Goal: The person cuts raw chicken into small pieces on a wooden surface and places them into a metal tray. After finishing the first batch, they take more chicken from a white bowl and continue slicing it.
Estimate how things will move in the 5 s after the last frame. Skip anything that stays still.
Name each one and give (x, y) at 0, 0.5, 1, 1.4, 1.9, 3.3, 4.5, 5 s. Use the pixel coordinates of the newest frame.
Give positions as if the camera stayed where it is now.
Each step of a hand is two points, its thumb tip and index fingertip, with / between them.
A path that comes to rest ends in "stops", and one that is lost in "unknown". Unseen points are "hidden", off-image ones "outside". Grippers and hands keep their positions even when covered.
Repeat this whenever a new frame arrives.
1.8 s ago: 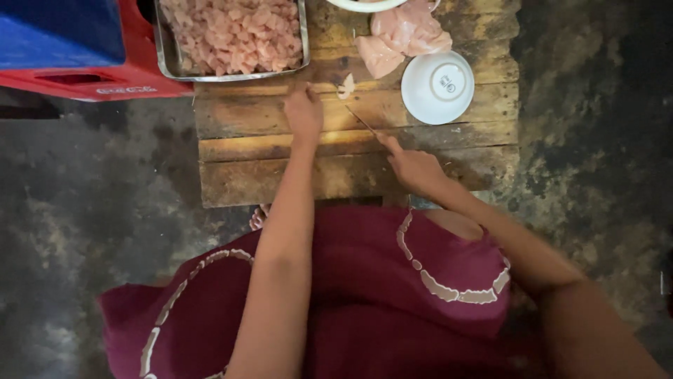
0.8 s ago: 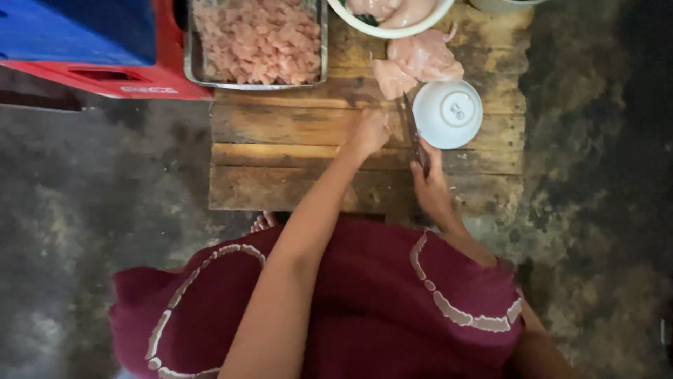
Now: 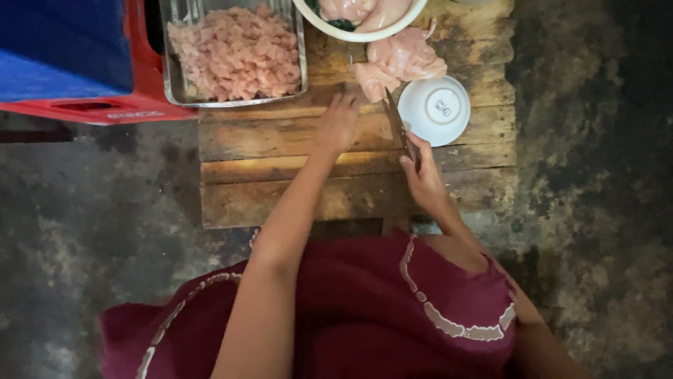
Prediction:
kitchen knife with dark handle: (402, 131) (392, 129) (416, 134) (365, 124) (355, 111) (356, 140) stops
triangular chunk of raw chicken: (374, 81) (374, 81) (366, 90) (344, 106) (347, 104) stops
left hand: (353, 116)/(356, 105) (265, 61)/(263, 43) (353, 88)/(354, 75) (337, 104)/(330, 101) (347, 116)/(342, 106) (333, 115)/(329, 112) (325, 117)/(324, 116) (327, 120)/(324, 121)
right hand: (404, 156)/(412, 131) (397, 150)/(398, 127) (417, 162)/(422, 138) (375, 148)/(376, 122) (365, 136)/(363, 111) (366, 161)/(365, 138) (370, 166)/(360, 141) (373, 169)/(366, 142)

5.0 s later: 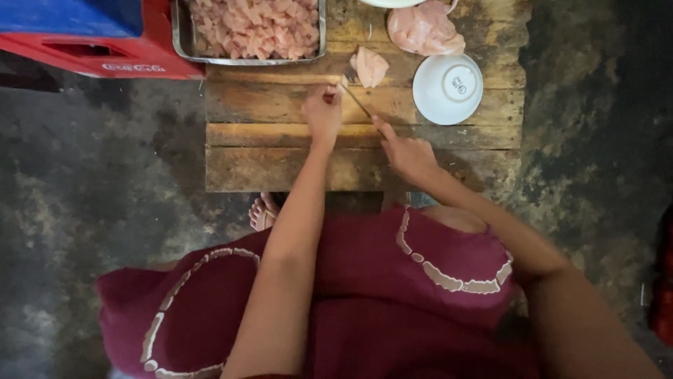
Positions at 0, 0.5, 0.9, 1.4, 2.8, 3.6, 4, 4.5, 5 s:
kitchen knife with dark handle: (369, 115) (368, 123) (365, 123) (421, 152) (368, 108) (362, 113) (373, 119) (365, 114) (354, 110)
thin strip of raw chicken: (341, 84) (342, 89) (342, 90) (360, 105) hidden hidden hidden hidden hidden
small sliver of raw chicken: hidden hidden hidden hidden (345, 80) (341, 87) (340, 93) stops
left hand: (336, 92)/(333, 93) (333, 96)/(331, 99) (330, 90)/(328, 92) (355, 104)/(356, 100) (339, 86)/(338, 86) (340, 92)/(337, 93) stops
right hand: (382, 144)/(377, 116) (384, 153)/(377, 123) (373, 142)/(370, 118) (421, 170)/(424, 147) (380, 139)/(373, 112) (381, 139)/(368, 111) (386, 146)/(380, 119) (380, 141)/(371, 115) (363, 130)/(360, 106)

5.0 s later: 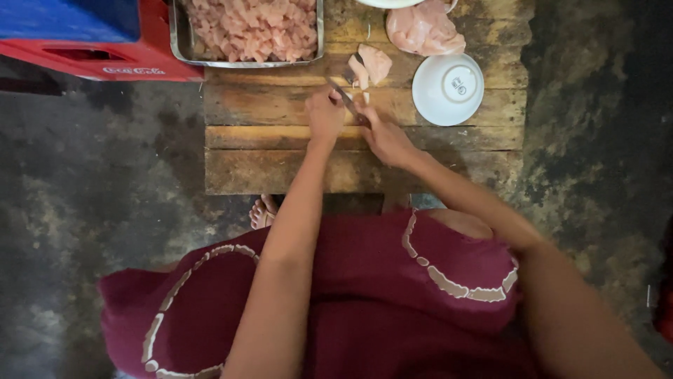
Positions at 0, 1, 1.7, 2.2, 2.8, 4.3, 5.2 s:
kitchen knife with dark handle: (354, 111) (388, 115) (353, 97) (354, 105) (364, 103) (378, 121) (436, 166)
thin strip of raw chicken: (359, 72) (339, 83) (348, 86) (341, 86) (351, 88) (347, 97) hidden
left hand: (336, 95)/(336, 95) (342, 85)/(338, 80) (339, 87)/(334, 88) (339, 94)/(337, 89) (350, 92)/(349, 89) (349, 99)/(347, 100) (384, 105)/(385, 102)
right hand: (364, 131)/(361, 106) (393, 138)/(392, 112) (378, 130)/(359, 99) (378, 133)/(360, 105) (383, 133)/(372, 108) (391, 148)/(387, 123) (451, 177)/(437, 161)

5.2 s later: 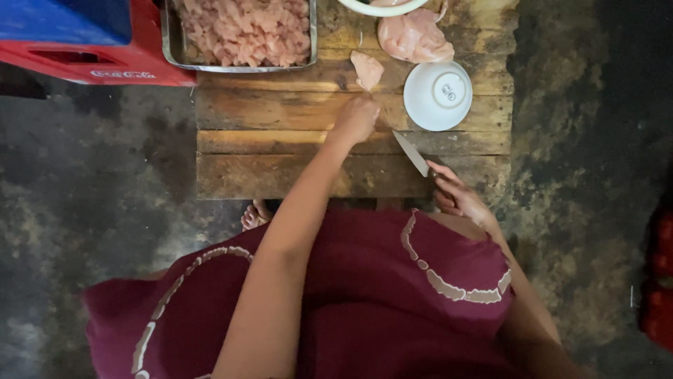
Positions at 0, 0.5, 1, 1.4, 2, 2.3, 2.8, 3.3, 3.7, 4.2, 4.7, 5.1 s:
kitchen knife with dark handle: (425, 171) (422, 161) (433, 160) (434, 158) (441, 156) (438, 156) (445, 161) (442, 158) (441, 157) (435, 142) (382, 110) (356, 80)
triangular chunk of raw chicken: (367, 69) (367, 69) (367, 69) (367, 69) (367, 69) (367, 69) (367, 69) (367, 69) (367, 69) (367, 69) (364, 93) (362, 80)
left hand: (374, 111)/(375, 108) (274, 39)/(257, 5) (261, 16)/outside (215, 2)/outside outside (279, 1)/outside (231, 18)/outside outside outside (279, 0)/outside (357, 91)/(352, 91) (350, 83)/(347, 81)
right hand: (440, 181)/(426, 166) (437, 171)/(424, 152) (450, 173)/(437, 154) (448, 171)/(436, 152) (457, 171)/(444, 151) (454, 170)/(442, 150) (459, 177)/(447, 155) (458, 172)/(446, 150) (457, 171)/(444, 149) (449, 156)/(437, 134) (390, 130)/(391, 108) (364, 111)/(366, 86)

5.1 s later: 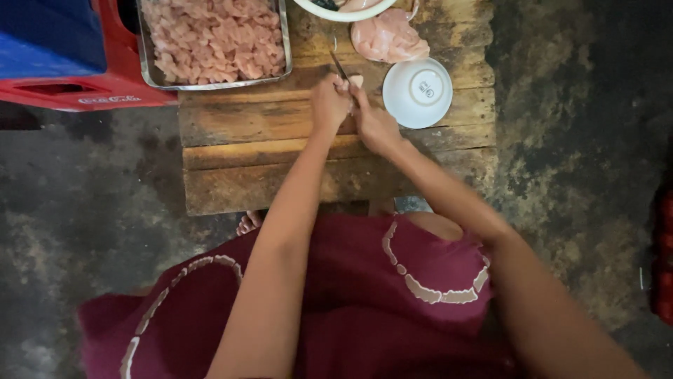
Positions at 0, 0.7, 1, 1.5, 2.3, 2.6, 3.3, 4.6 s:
kitchen knife with dark handle: (348, 84) (357, 102) (347, 89) (378, 121) (356, 115) (342, 92) (356, 116) (359, 122)
left hand: (343, 87)/(340, 86) (334, 73)/(330, 74) (336, 76)/(332, 75) (332, 65)/(330, 60) (335, 88)/(332, 85) (333, 87)/(330, 83) (328, 92)/(323, 93) (317, 100)/(313, 99)
right hand: (358, 114)/(359, 90) (366, 126)/(366, 106) (353, 119)/(354, 92) (384, 144)/(382, 120) (370, 140)/(364, 113) (364, 127)/(353, 96) (371, 142)/(361, 119) (374, 147)/(366, 123)

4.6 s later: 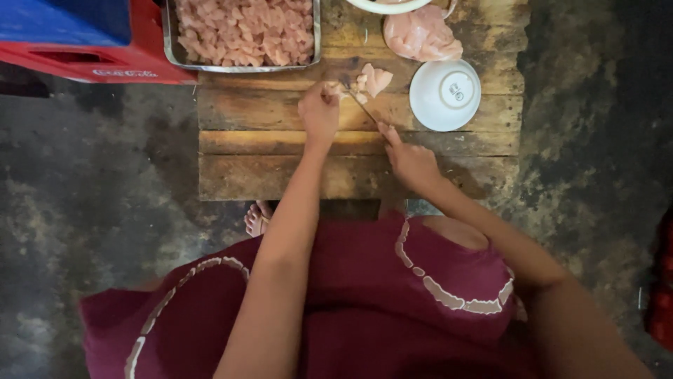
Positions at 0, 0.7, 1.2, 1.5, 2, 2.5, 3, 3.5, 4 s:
kitchen knife with dark handle: (373, 119) (360, 118) (359, 124) (352, 124) (403, 169) (417, 172) (429, 165) (402, 122) (391, 110)
small slice of raw chicken: (334, 89) (334, 95) (325, 100) (324, 96) (340, 110) (355, 123) hidden hidden hidden
left hand: (331, 91)/(327, 90) (328, 95)/(326, 95) (322, 97)/(319, 101) (321, 97)/(319, 97) (359, 79)/(357, 73) (353, 125)/(356, 119) (324, 61)/(327, 34) (349, 91)/(349, 83) (356, 95)/(362, 90)
right hand: (386, 146)/(381, 120) (370, 143)/(364, 121) (373, 147)/(368, 124) (359, 139)/(356, 117) (417, 175)/(403, 165) (433, 182)/(418, 169) (447, 178)/(432, 162) (410, 136)/(411, 112) (397, 130)/(398, 107)

